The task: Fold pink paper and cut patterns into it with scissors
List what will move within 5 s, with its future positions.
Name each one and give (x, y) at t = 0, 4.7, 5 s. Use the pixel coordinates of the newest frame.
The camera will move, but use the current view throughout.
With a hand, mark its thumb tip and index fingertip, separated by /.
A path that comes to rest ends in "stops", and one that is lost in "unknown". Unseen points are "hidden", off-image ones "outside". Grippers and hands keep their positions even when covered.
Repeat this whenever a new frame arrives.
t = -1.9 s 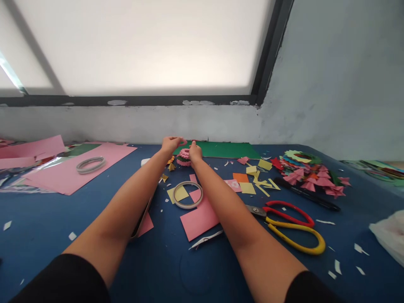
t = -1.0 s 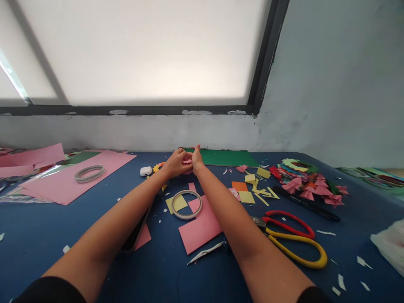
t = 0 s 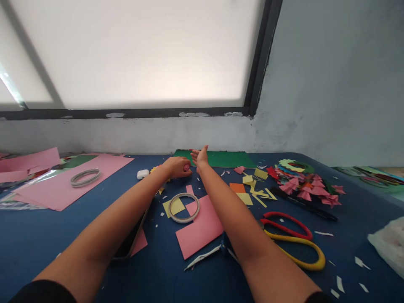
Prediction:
pink and green layered paper ornament: (187, 168) (172, 176) (172, 176)
left hand: (191, 173)/(191, 169) (182, 244)/(190, 250) (178, 247)/(189, 251)

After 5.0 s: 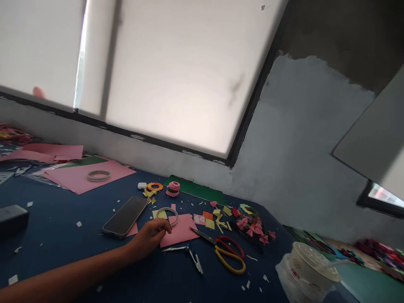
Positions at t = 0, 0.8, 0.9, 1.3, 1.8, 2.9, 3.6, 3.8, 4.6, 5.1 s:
smartphone: (126, 216) (126, 216) (126, 216) (126, 216) (126, 216) (133, 213) (127, 208) (130, 209) (141, 206) (141, 206)
thin white tape roll: (167, 216) (167, 216) (167, 216) (171, 224) (169, 231) (158, 211) stops
notched pink paper sheet: (180, 230) (180, 230) (180, 230) (180, 230) (180, 230) (180, 230) (180, 230) (180, 230) (189, 229) (198, 213)
left hand: (167, 229)/(171, 235) (172, 251)/(173, 226) (172, 248)/(174, 226) (170, 246)/(174, 235) (168, 246)/(174, 242) (144, 217)/(137, 195) (134, 212)/(128, 192) (142, 211)/(140, 199) (172, 250)/(170, 233) (169, 227)/(177, 213)

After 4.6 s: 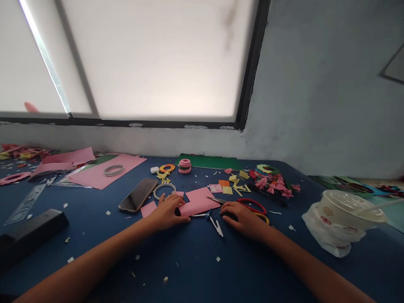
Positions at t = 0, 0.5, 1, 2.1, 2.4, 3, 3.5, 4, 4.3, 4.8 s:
notched pink paper sheet: (198, 201) (201, 185) (205, 195) (188, 261) (186, 259) (202, 235) (191, 254) (192, 231) stops
small pink paper square: (148, 209) (148, 209) (148, 209) (148, 209) (148, 209) (151, 207) (170, 204) (190, 224) (194, 227) (191, 238)
left hand: (190, 220)/(187, 206) (181, 202)/(186, 188) (191, 213)/(189, 191) (188, 255)/(195, 244) (194, 237)/(193, 245) (147, 212)/(159, 200) (171, 198)/(169, 199) (189, 221)/(187, 220) (189, 227)/(192, 228) (190, 237)/(194, 237)
right hand: (224, 218)/(220, 216) (220, 210)/(216, 206) (221, 205)/(216, 205) (207, 241)/(212, 252) (209, 243)/(218, 251) (218, 218)/(220, 226) (204, 224)/(196, 226) (207, 209)/(207, 211) (204, 227)/(200, 225) (202, 240)/(200, 243)

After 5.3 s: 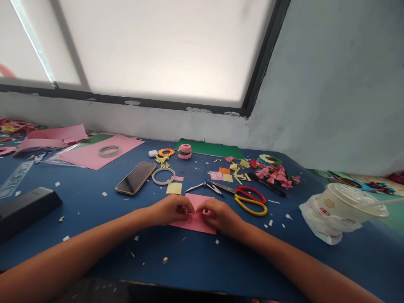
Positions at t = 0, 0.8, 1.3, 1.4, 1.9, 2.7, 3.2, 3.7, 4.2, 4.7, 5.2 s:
thin white tape roll: (163, 176) (163, 176) (163, 176) (163, 176) (163, 176) (163, 176) (165, 173) (167, 172) (171, 165) stops
small pink paper square: (196, 215) (197, 213) (197, 213) (197, 214) (197, 215) (197, 215) (196, 214) (198, 211) (200, 212) (202, 206) (204, 201)
small yellow paper square: (174, 189) (174, 189) (174, 189) (174, 189) (174, 189) (174, 189) (175, 186) (161, 188) (163, 186) (175, 185) (192, 198)
left hand: (190, 219)/(193, 215) (192, 208)/(191, 209) (188, 214)/(196, 218) (188, 215)/(196, 220) (188, 217)/(195, 223) (186, 217)/(196, 225) (180, 194)/(179, 182) (173, 191)/(172, 180) (166, 189)/(170, 176) (177, 184)/(178, 176) (195, 194)/(194, 191)
right hand: (204, 214)/(196, 214) (201, 208)/(201, 211) (208, 214)/(200, 216) (208, 216)/(200, 218) (208, 217)/(199, 221) (208, 219)/(200, 224) (204, 221)/(196, 216) (205, 206)/(201, 207) (205, 207)/(201, 208) (206, 202)/(203, 199) (204, 200)/(204, 196)

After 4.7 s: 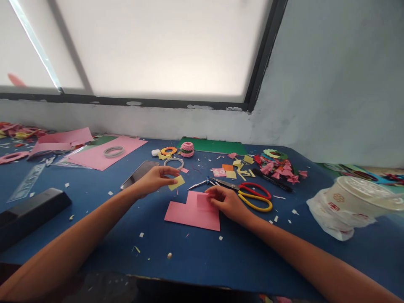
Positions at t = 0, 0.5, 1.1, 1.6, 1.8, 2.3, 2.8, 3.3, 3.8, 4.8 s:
small pink paper square: (204, 203) (206, 198) (206, 197) (213, 197) (213, 198) (209, 203) (204, 209) (200, 213) stops
small yellow paper square: (176, 183) (192, 194) (193, 195) (203, 196) (203, 197) (202, 197) (199, 210) (199, 216) stops
left hand: (179, 181)/(180, 174) (197, 191)/(195, 188) (201, 188)/(196, 186) (204, 199)/(200, 193) (204, 199)/(200, 194) (203, 202)/(198, 198) (195, 207)/(196, 208) (191, 212)/(198, 217) (195, 216)/(198, 218) (192, 219)/(200, 214)
right hand: (209, 199)/(206, 196) (206, 196)/(206, 192) (202, 197)/(205, 201) (211, 189)/(209, 203) (211, 189)/(209, 203) (209, 191)/(210, 204) (206, 207)/(209, 212) (208, 214)/(201, 217) (210, 215)/(202, 218) unknown

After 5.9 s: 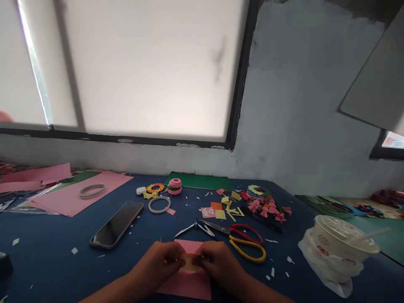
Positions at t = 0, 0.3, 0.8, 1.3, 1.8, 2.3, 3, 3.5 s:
small pink paper square: (192, 258) (192, 254) (181, 259) (187, 268) (189, 266) (191, 268) (192, 248) (191, 266)
small yellow paper square: (190, 262) (191, 260) (204, 249) stops
left hand: (183, 261)/(187, 262) (183, 254)/(185, 261) (175, 251)/(185, 253) (187, 269)/(192, 267) (181, 261)/(183, 263) (191, 272)/(195, 273) (184, 247)/(186, 243) (190, 259)/(190, 268)
right hand: (194, 261)/(194, 266) (198, 254)/(191, 255) (199, 242)/(195, 242) (191, 269)/(188, 270) (195, 271)/(197, 280) (197, 268)/(196, 270) (197, 250)/(191, 251) (193, 263)/(200, 269)

